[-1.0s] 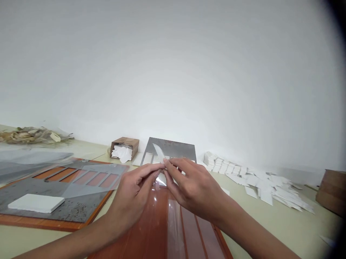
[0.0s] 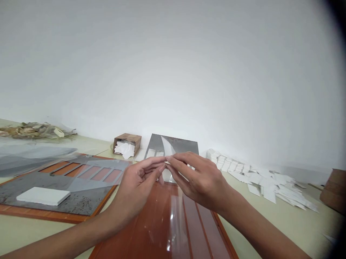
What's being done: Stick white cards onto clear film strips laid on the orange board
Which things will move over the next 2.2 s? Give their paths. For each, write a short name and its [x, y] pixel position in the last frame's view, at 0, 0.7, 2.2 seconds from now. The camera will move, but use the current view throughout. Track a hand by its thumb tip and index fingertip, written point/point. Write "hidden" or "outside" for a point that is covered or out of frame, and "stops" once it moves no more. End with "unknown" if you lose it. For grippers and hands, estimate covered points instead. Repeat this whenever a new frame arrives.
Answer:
clear film backing sheet: [168, 191] [167, 197] [171, 203]
left hand: [165, 166]/[169, 160] [168, 164]/[163, 158] [168, 170]/[170, 169]
right hand: [175, 166]/[168, 161] [172, 165]/[167, 165] [176, 170]/[174, 177]

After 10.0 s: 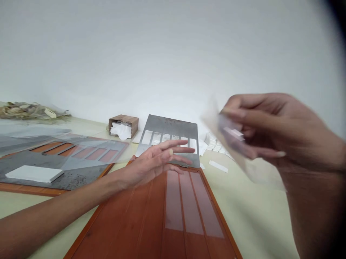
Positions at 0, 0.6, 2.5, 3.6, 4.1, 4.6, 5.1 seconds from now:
frosted film strip: [238, 147] [189, 156] hidden hidden hidden [262, 130] [179, 150]
left hand: [175, 152]/[191, 143] [172, 162]/[177, 128] unknown
right hand: [223, 112]/[225, 134] [186, 132]/[198, 148] unknown

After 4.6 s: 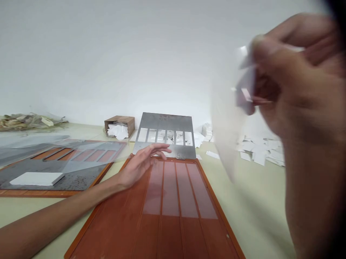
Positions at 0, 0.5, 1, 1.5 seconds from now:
frosted film strip: [230, 115] [164, 143] [170, 149] [179, 158]
left hand: [152, 147]/[171, 148] [163, 158]/[161, 186] [163, 164]/[159, 177] [168, 168]/[181, 159]
right hand: [232, 52]/[233, 74] [168, 111]/[176, 120] unknown

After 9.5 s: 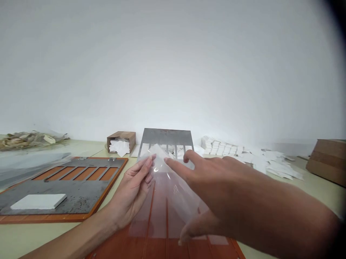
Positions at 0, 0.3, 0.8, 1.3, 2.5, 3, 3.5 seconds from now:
clear film backing sheet: [173, 187] [162, 170] [168, 181] [157, 178] [149, 181] [146, 183] [166, 191]
left hand: [154, 160]/[153, 155] [157, 165]/[158, 160] [152, 164]/[158, 165] [150, 171]/[158, 184] [155, 182]/[160, 197] [161, 193]/[169, 199] [155, 172]/[153, 171]
right hand: [184, 233]/[171, 168] [171, 192]/[150, 153] [186, 166]/[181, 166] [170, 173]/[158, 174] [167, 174]/[170, 184] [174, 154]/[172, 162] [181, 158]/[184, 167]

